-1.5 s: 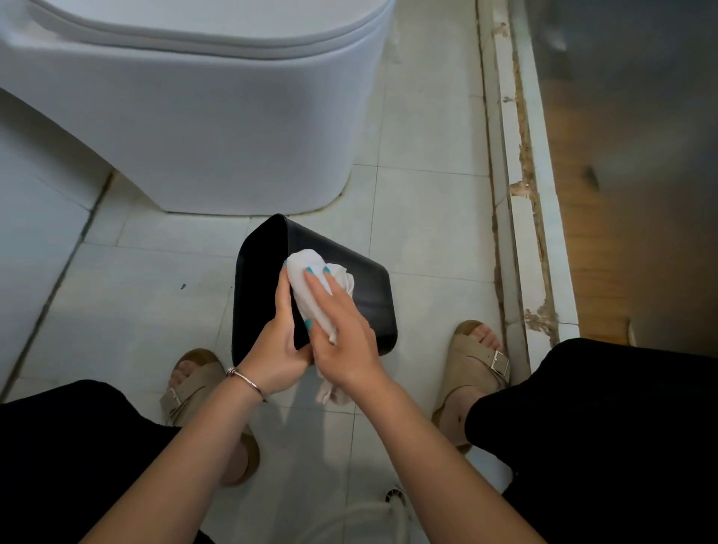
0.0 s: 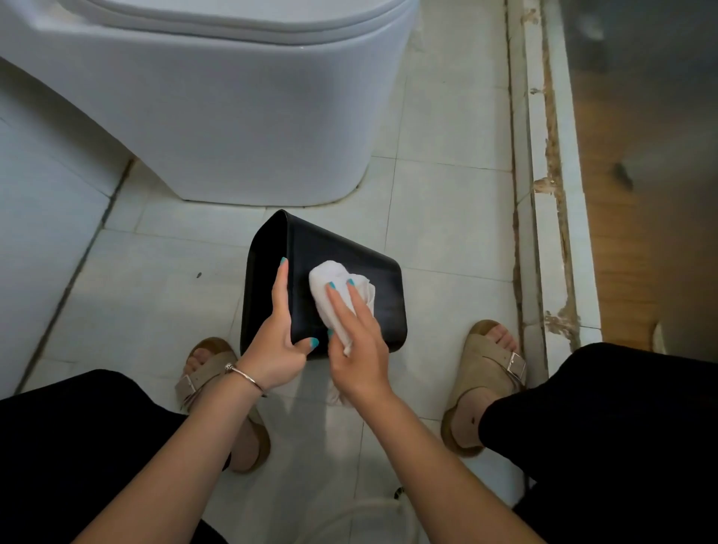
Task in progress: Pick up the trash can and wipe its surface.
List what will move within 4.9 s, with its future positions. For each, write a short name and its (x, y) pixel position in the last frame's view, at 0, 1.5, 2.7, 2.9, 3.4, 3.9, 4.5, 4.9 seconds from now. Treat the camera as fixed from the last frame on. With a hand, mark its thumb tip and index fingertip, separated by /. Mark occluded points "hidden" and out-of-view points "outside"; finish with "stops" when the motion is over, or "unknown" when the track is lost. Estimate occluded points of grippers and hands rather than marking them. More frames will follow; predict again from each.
white wiping cloth: (338, 297) (395, 283) (377, 281) (389, 283) (347, 286) (340, 300) (414, 310) (399, 318)
left hand: (315, 340)/(285, 260) (329, 339)/(292, 261) (316, 338)/(282, 265) (322, 336)/(289, 263) (320, 339)/(290, 264) (316, 338)/(285, 262) (308, 335)/(282, 259) (297, 328)/(310, 248)
right hand: (337, 335)/(328, 285) (398, 273)/(394, 239) (380, 284)/(372, 241) (393, 286)/(391, 243) (348, 319)/(335, 265) (356, 338)/(330, 294) (422, 331)/(413, 292) (402, 316)/(413, 274)

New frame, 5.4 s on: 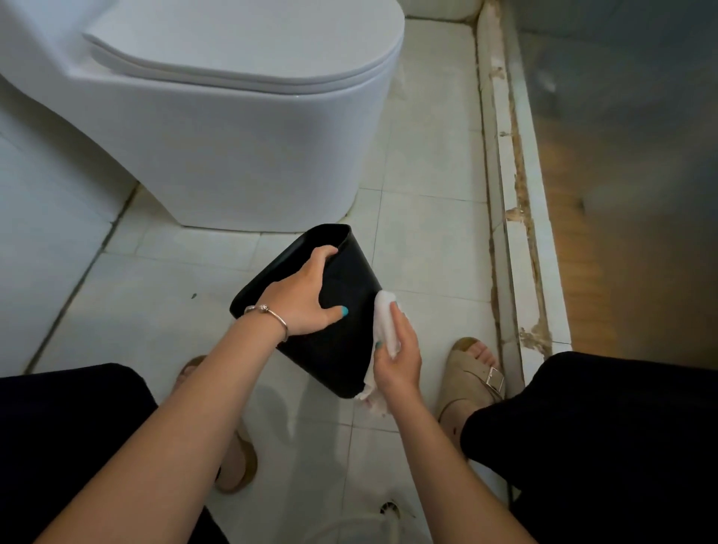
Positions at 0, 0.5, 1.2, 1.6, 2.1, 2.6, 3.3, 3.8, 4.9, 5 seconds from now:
white wiping cloth: (383, 342) (381, 339) (380, 321) (374, 319) (370, 307) (364, 309) (349, 307) (351, 308) (386, 311) (403, 303)
left hand: (344, 307)/(334, 248) (369, 259)/(345, 201) (368, 258)/(347, 212) (356, 266)/(336, 212) (342, 266)/(317, 201) (332, 274)/(302, 207) (316, 294)/(276, 229) (327, 285)/(295, 241) (316, 271)/(261, 226) (314, 271)/(261, 224)
right hand: (384, 348)/(395, 304) (381, 345)/(391, 304) (382, 328)/(389, 284) (376, 325)/(382, 281) (371, 321)/(373, 273) (366, 327)/(363, 277) (355, 326)/(347, 273) (359, 330)/(343, 281) (391, 309)/(392, 260) (404, 301)/(410, 252)

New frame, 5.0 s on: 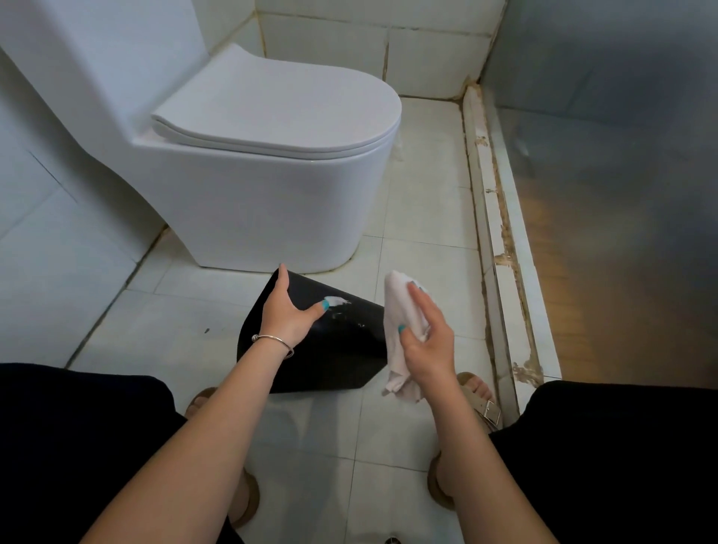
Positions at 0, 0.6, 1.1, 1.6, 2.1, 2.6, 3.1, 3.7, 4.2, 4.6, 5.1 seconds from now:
black trash can: (314, 334) (320, 326) (338, 343) (335, 338) stops
white wiping cloth: (403, 331) (406, 336) (415, 335) (403, 335) (406, 335) (413, 334) (408, 335) (377, 332) (387, 334) (404, 337) (378, 335)
left hand: (326, 302)/(281, 262) (341, 350)/(300, 272) (339, 356)/(303, 289) (352, 357)/(319, 285) (361, 358)/(323, 287) (366, 362)/(323, 285) (353, 364)/(317, 288) (363, 359)/(324, 289) (358, 359)/(327, 284) (353, 360)/(319, 284) (354, 362)/(319, 287)
right hand: (404, 329)/(409, 286) (408, 338)/(418, 296) (415, 333)/(431, 293) (398, 335)/(405, 299) (401, 330)/(405, 297) (410, 330)/(412, 298) (404, 333)/(405, 301) (370, 331)/(368, 296) (389, 334)/(379, 301) (401, 332)/(397, 303) (370, 333)/(363, 300)

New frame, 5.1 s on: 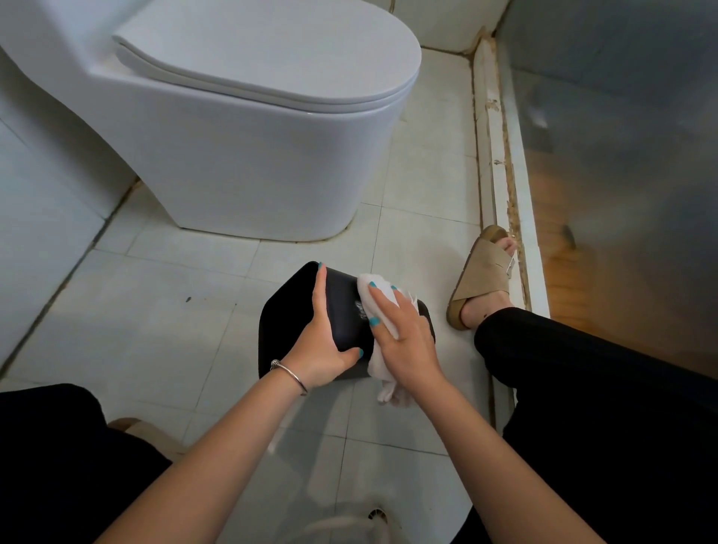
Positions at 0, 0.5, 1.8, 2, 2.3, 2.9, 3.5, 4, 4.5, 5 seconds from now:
white wiping cloth: (383, 321) (390, 324) (366, 325) (371, 324) (412, 334) (395, 335) (356, 328) (407, 335) (403, 332) (365, 326)
left hand: (356, 349)/(320, 266) (353, 348)/(324, 260) (360, 348)/(322, 268) (351, 350)/(317, 266) (354, 354)/(322, 266) (346, 359)/(311, 276) (356, 355)/(319, 274) (348, 357)/(315, 272) (353, 356)/(312, 287) (356, 346)/(307, 273)
right hand: (374, 318)/(369, 283) (384, 319)/(385, 282) (364, 337)/(349, 299) (371, 334)/(354, 296) (408, 334)/(401, 296) (386, 335)/(380, 295) (356, 341)/(338, 303) (403, 336)/(396, 299) (398, 332)/(395, 292) (360, 334)/(352, 289)

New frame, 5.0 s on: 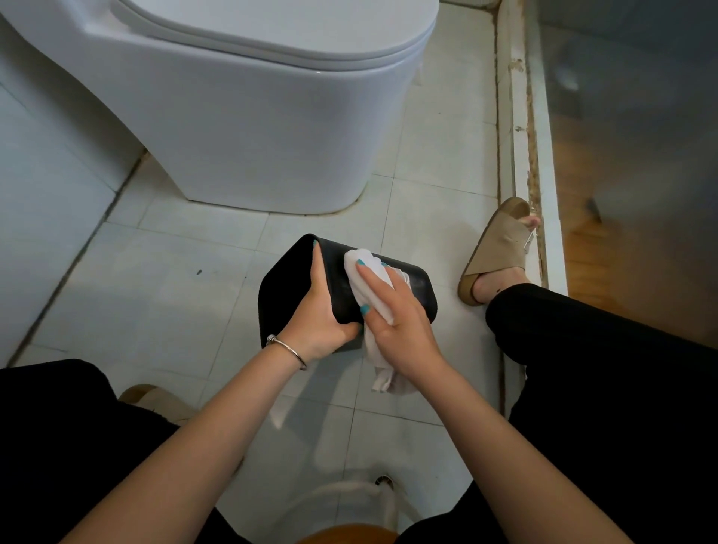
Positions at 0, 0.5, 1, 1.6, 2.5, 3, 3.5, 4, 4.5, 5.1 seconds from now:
black trash can: (341, 292) (343, 294) (352, 295) (349, 291) (349, 291) (345, 290) (344, 287) (360, 299) (361, 300) (339, 296)
white wiping cloth: (372, 298) (356, 294) (367, 288) (430, 295) (363, 279) (422, 287) (401, 279) (348, 276) (432, 290) (397, 303)
left hand: (364, 319)/(313, 244) (357, 318)/(315, 238) (347, 319)/(313, 243) (352, 310)/(314, 237) (346, 313)/(306, 237) (340, 312)/(301, 237) (347, 312)/(314, 232) (343, 327)/(311, 248) (347, 326)/(317, 244) (343, 319)/(315, 236)
right hand: (368, 307)/(359, 260) (351, 307)/(332, 268) (366, 298)/(347, 257) (423, 287)/(418, 251) (364, 281)/(341, 240) (419, 280)/(409, 243) (396, 268)/(384, 232) (347, 279)/(321, 240) (429, 286)/(417, 251) (389, 302)/(384, 261)

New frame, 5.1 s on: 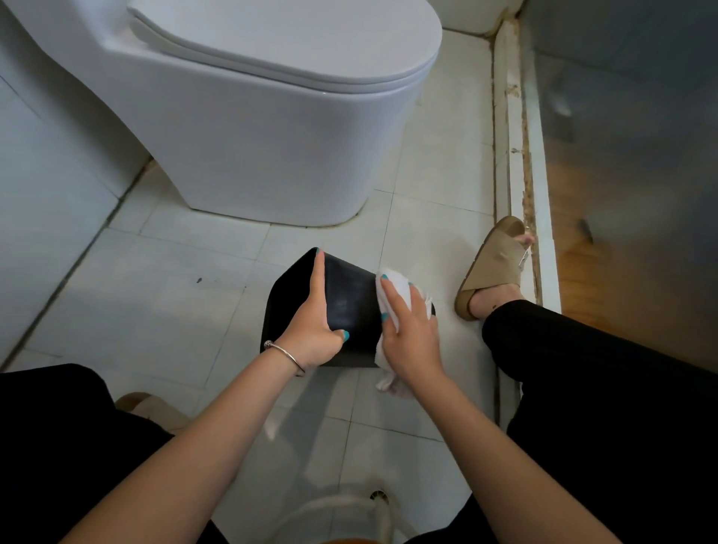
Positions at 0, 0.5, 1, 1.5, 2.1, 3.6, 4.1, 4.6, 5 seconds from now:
white wiping cloth: (397, 316) (353, 309) (405, 323) (425, 334) (347, 320) (350, 304) (365, 307) (429, 325) (409, 311)
left hand: (344, 331)/(319, 249) (340, 330)/(305, 255) (334, 330)/(311, 246) (328, 332)/(307, 247) (332, 337)/(305, 257) (338, 335)/(314, 254) (329, 336)/(307, 256) (331, 334)/(302, 256) (339, 340)/(327, 256)
right hand: (389, 315)/(386, 275) (354, 331)/(328, 291) (403, 338)/(389, 298) (416, 341)/(411, 303) (347, 348)/(322, 308) (349, 319)/(324, 276) (365, 316)/(342, 282) (423, 321)/(419, 281) (412, 305)/(410, 265)

